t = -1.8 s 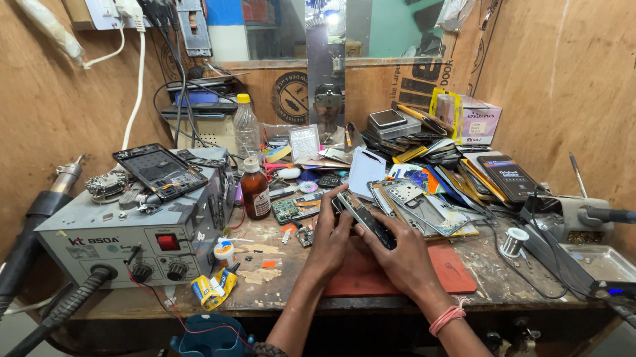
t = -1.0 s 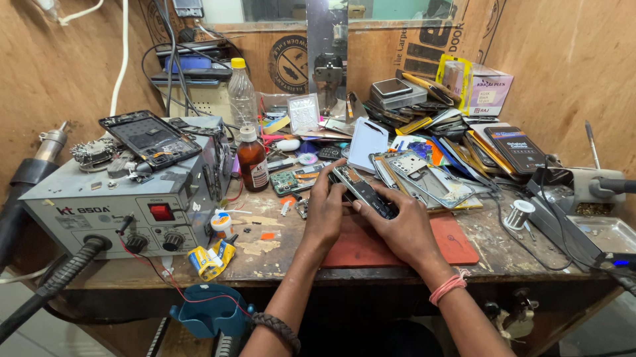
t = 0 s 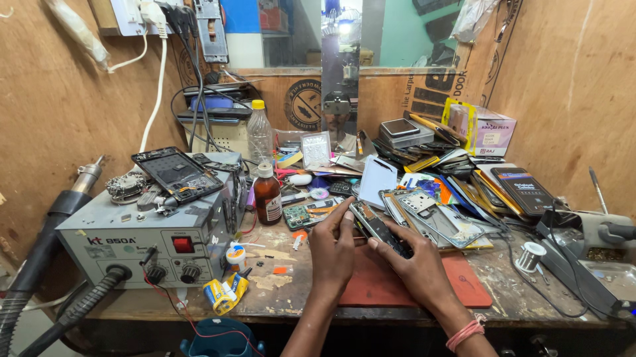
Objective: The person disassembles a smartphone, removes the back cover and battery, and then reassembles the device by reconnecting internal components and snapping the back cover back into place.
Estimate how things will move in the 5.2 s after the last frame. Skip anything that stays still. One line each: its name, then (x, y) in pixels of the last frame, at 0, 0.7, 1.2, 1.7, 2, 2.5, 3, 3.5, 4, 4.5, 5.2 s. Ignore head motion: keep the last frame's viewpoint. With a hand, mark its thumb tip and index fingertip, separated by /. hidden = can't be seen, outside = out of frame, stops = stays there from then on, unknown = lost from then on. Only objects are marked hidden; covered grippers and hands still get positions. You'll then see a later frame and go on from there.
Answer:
left hand: (348, 213)/(352, 195) (354, 220)/(351, 198) (355, 219)/(350, 199) (355, 219)/(349, 199) (351, 216)/(350, 200) (349, 215)/(351, 199) (345, 215)/(347, 212) (345, 214)/(347, 204) (342, 218)/(353, 196) (343, 212)/(352, 198) (341, 218)/(355, 205)
right hand: (372, 244)/(386, 223) (365, 256)/(387, 220) (366, 256)/(385, 222) (367, 257)/(385, 221) (368, 256)/(384, 222) (367, 257)/(385, 223) (364, 261)/(384, 222) (368, 257)/(384, 223) (377, 251)/(375, 219) (372, 248)/(377, 223) (363, 255)/(377, 225)

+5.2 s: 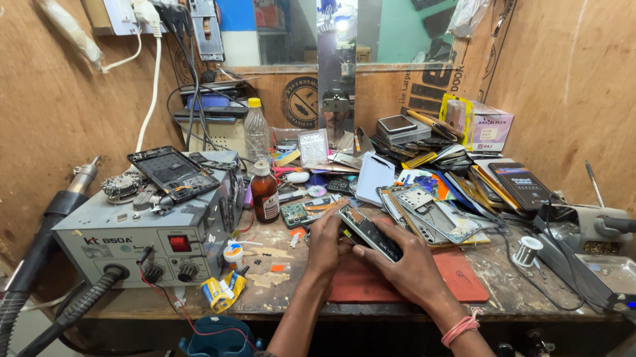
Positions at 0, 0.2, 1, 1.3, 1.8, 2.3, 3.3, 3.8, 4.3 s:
smartphone chassis with battery: (371, 234) (369, 234) (373, 233) (371, 232) (371, 234) (375, 232) (386, 222) (387, 222) (380, 231)
black phone display panel: (357, 239) (355, 239) (358, 237) (357, 238) (358, 240) (373, 251) (378, 246) (380, 246) (375, 252)
right hand: (359, 251)/(373, 222) (358, 252)/(374, 222) (360, 247)/(371, 222) (360, 248)/(370, 223) (359, 249)/(371, 223) (380, 249)/(378, 230) (386, 230)/(389, 229) (393, 234)/(392, 230) (391, 242)/(389, 231)

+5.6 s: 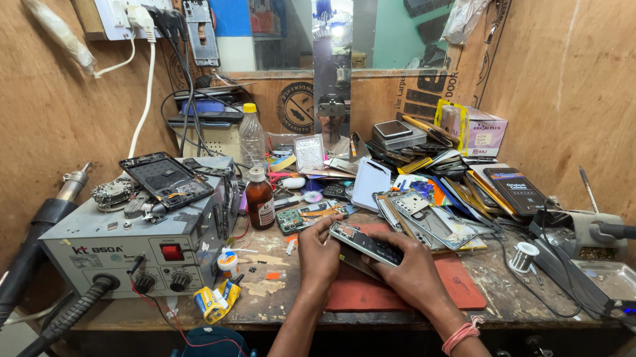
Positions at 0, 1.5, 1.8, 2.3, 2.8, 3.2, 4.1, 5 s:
smartphone chassis with battery: (368, 244) (367, 245) (368, 245) (370, 241) (382, 232) (383, 230) (383, 229) (386, 224)
black phone display panel: (361, 263) (359, 263) (359, 263) (363, 261) (368, 250) (375, 245) (377, 244) (378, 241)
left hand: (337, 239)/(344, 216) (335, 240)/(343, 217) (335, 235)/(343, 218) (334, 227)/(344, 215) (329, 221)/(344, 202) (343, 230)/(351, 215) (343, 231)/(343, 222) (346, 226)/(337, 218)
right hand: (368, 260)/(376, 236) (370, 262)/(377, 236) (371, 263)/(376, 236) (369, 260)/(376, 238) (379, 247)/(377, 233) (382, 247)/(379, 232) (388, 246)/(387, 237) (398, 238)/(392, 232)

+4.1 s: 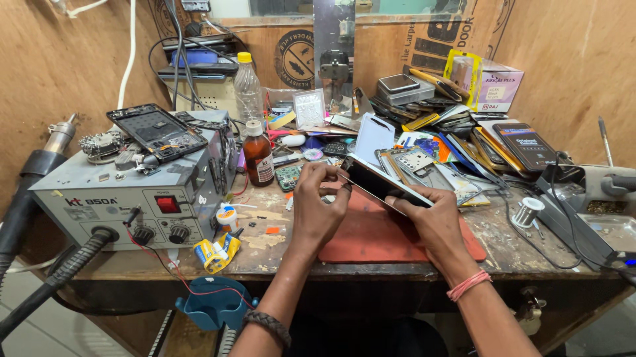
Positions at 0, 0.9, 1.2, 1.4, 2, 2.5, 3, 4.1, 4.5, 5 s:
smartphone chassis with battery: (387, 184) (390, 179) (391, 178) (391, 178) (392, 178) (397, 174) (395, 174) (402, 180) (405, 181) (408, 181)
black phone display panel: (380, 198) (380, 196) (382, 197) (381, 197) (382, 198) (384, 192) (383, 192) (388, 186) (393, 185) (396, 185)
left hand: (345, 185)/(345, 177) (347, 181)/(339, 173) (352, 186)/(342, 180) (353, 185)/(343, 176) (359, 196)/(340, 174) (359, 188)/(343, 175) (363, 193)/(349, 180) (366, 186)/(353, 171) (379, 199)/(352, 165) (383, 205)/(354, 162)
right hand: (391, 202)/(390, 193) (402, 193)/(395, 187) (406, 192)/(398, 188) (405, 193)/(398, 188) (408, 193)/(401, 189) (416, 192)/(404, 184) (411, 192)/(401, 187) (416, 177)/(391, 180) (420, 176)/(395, 177) (424, 176)/(404, 175)

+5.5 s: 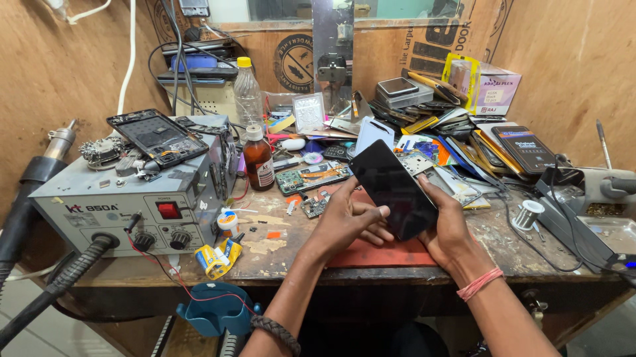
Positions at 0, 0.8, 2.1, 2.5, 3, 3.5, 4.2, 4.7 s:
smartphone chassis with battery: (407, 184) (407, 182) (387, 180) (387, 181) (403, 185) stops
black phone display panel: (393, 189) (383, 188) (368, 186) (366, 183) (362, 189) (369, 181) (372, 181) (375, 180)
left hand: (385, 209)/(378, 183) (370, 190)/(368, 197) (389, 206)/(370, 173) (377, 207)/(365, 170) (372, 198)/(376, 184) (381, 224)/(373, 189) (381, 223)/(372, 186) (380, 224)/(382, 195)
right hand: (424, 178)/(402, 180) (425, 176)/(402, 176) (390, 214)/(384, 179) (392, 213)/(389, 178) (395, 214)/(385, 200) (397, 200)/(388, 192) stops

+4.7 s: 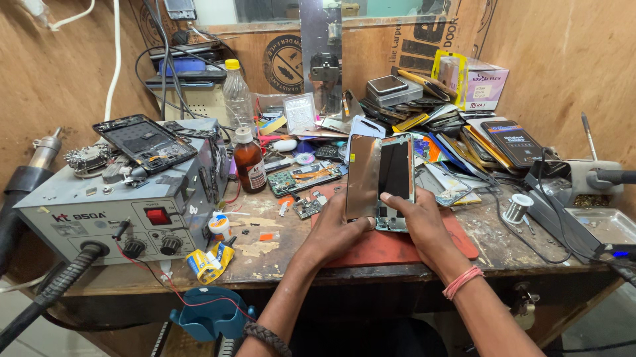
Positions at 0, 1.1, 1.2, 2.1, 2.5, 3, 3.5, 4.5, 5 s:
smartphone chassis with battery: (395, 181) (396, 184) (397, 183) (394, 188) (396, 188) (387, 179) (368, 201) (362, 194) (361, 192)
black phone display panel: (363, 178) (357, 170) (358, 169) (321, 162) (319, 173) (296, 175) stops
left hand: (370, 222)/(372, 193) (346, 195)/(358, 189) (347, 195)/(355, 183) (317, 185)/(318, 161) (315, 183)/(317, 168) (350, 177)/(356, 172) (359, 192)/(360, 188) (336, 186)/(329, 178) (318, 191)/(327, 182)
right hand: (385, 197)/(378, 191) (387, 195)/(380, 191) (387, 195)/(380, 190) (391, 190)/(377, 194) (421, 172)/(380, 183) (392, 183)/(379, 177) (362, 216)/(376, 181) (380, 201)/(388, 175) (398, 193)/(395, 177)

